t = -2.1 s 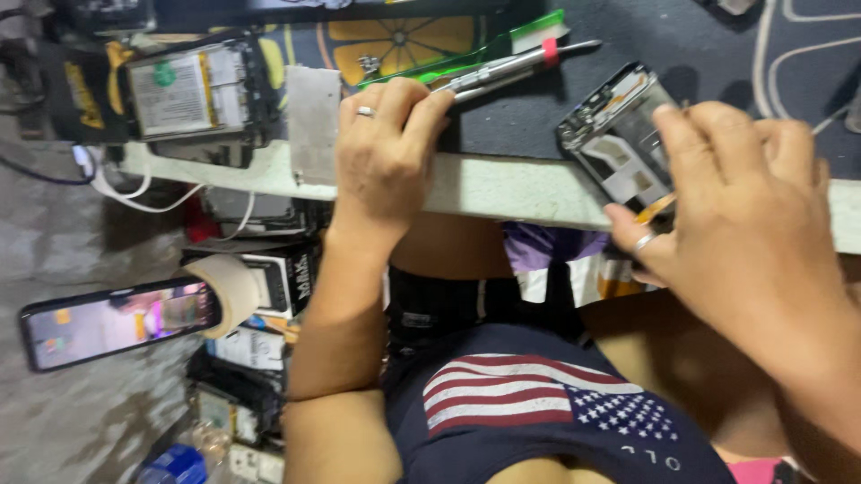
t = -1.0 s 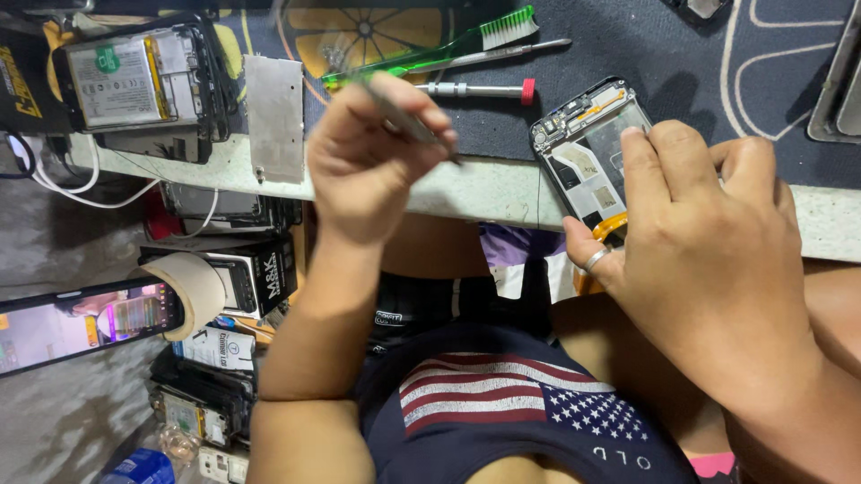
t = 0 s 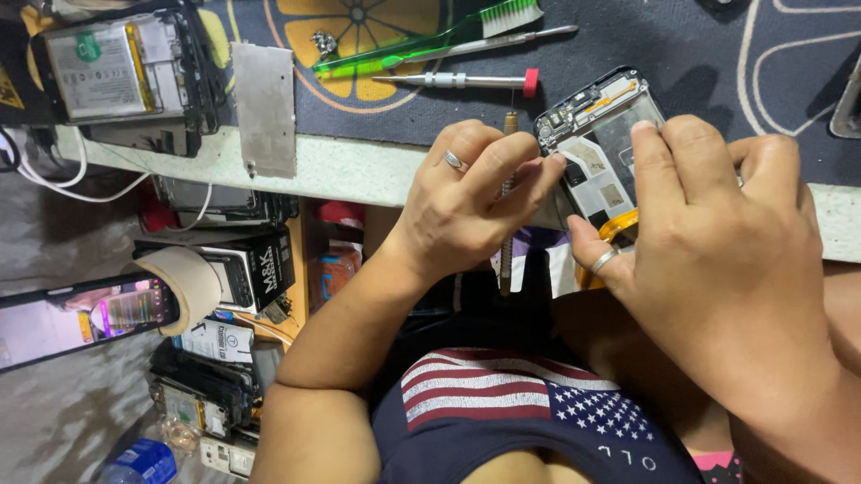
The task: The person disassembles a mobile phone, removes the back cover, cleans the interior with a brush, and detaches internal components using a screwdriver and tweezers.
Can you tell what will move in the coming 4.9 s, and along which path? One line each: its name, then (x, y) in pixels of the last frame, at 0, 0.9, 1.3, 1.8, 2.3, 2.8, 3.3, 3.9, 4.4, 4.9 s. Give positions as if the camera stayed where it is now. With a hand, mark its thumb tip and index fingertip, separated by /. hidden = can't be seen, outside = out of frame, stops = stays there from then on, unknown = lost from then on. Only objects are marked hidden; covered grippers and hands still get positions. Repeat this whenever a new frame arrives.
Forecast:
silver precision craft knife: (509, 202) (511, 206) (473, 235) (503, 246) (508, 238) (510, 233) (483, 243) (481, 234) (492, 226) (512, 242)
left hand: (533, 176)/(566, 156) (518, 184)/(546, 146) (533, 203)/(528, 170) (544, 196)/(541, 181) (545, 189)/(542, 173) (541, 193)/(543, 170) (530, 189)/(527, 182) (531, 184)/(522, 178) (540, 178)/(534, 170) (550, 186)/(545, 171)

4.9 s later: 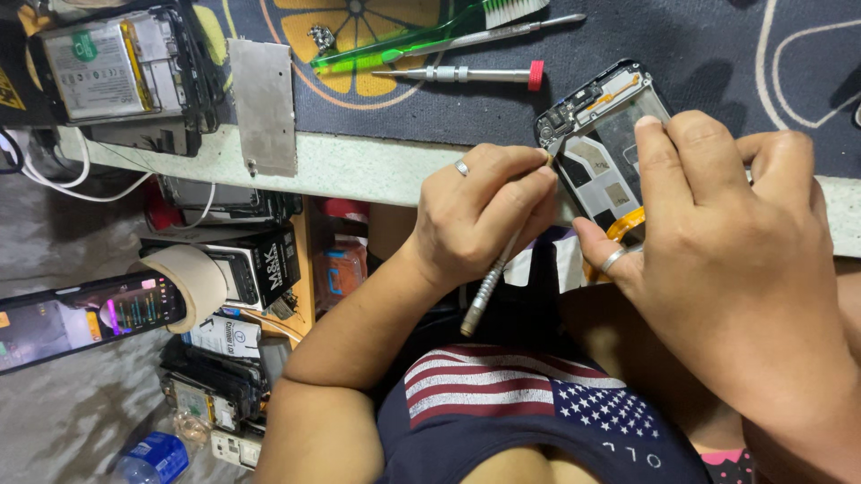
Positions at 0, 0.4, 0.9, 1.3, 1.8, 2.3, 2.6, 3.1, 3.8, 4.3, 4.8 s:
opened phone frame with orange flex cable: (618, 159) (616, 159) (614, 154) (614, 154) (614, 159) (615, 162) (618, 159) (622, 161) (632, 186) (642, 191) (653, 206)
silver precision craft knife: (511, 242) (533, 240) (489, 219) (484, 213) (524, 238) (540, 222) (556, 224) (513, 222) (412, 126) (396, 111) (396, 111)
small black circuit board with antenna wire: (570, 102) (569, 102) (567, 99) (569, 98) (569, 103) (579, 100) (581, 97) (563, 93) (558, 116) (558, 116) (560, 137)
left hand: (551, 184)/(545, 169) (551, 203)/(555, 174) (545, 170)/(532, 160) (546, 165)/(533, 154) (557, 189)/(558, 167) (580, 161)/(582, 141) (578, 173)/(586, 146) (570, 150)/(562, 147) (444, 139)/(401, 118) (521, 130)/(538, 91) (534, 155)/(573, 117)
right hand: (593, 229)/(650, 127) (593, 228)/(650, 123) (595, 230)/(649, 122) (597, 229)/(651, 121) (591, 233)/(651, 127) (592, 237)/(652, 130) (598, 240)/(650, 128) (598, 230)/(646, 128) (652, 156)/(663, 124) (656, 154)/(645, 151) (638, 131)/(639, 118)

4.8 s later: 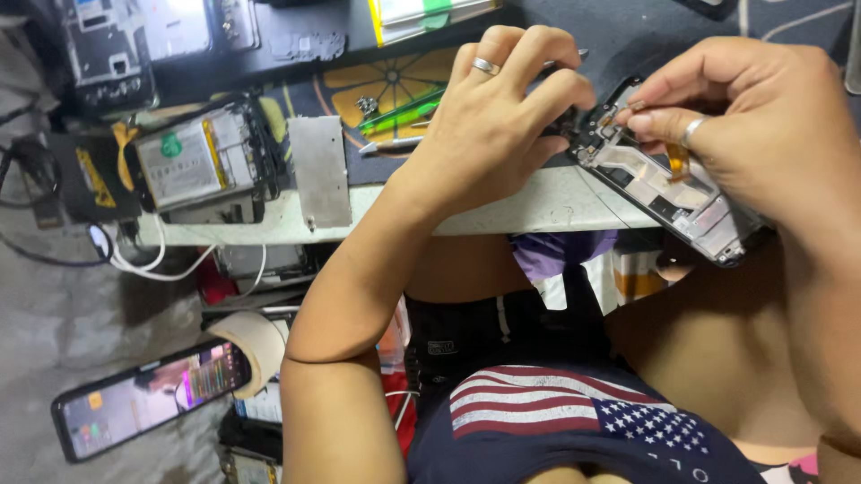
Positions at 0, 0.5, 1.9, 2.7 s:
opened phone frame with orange flex cable: (669, 181) (698, 169) stops
small black circuit board with antenna wire: (572, 124) (611, 30) outside outside
left hand: (551, 147)/(580, 104) (610, 73)/(607, 24) (625, 6)/outside outside
right hand: (639, 113)/(638, 102) outside (677, 51)/(670, 38) (663, 66)/(656, 54)

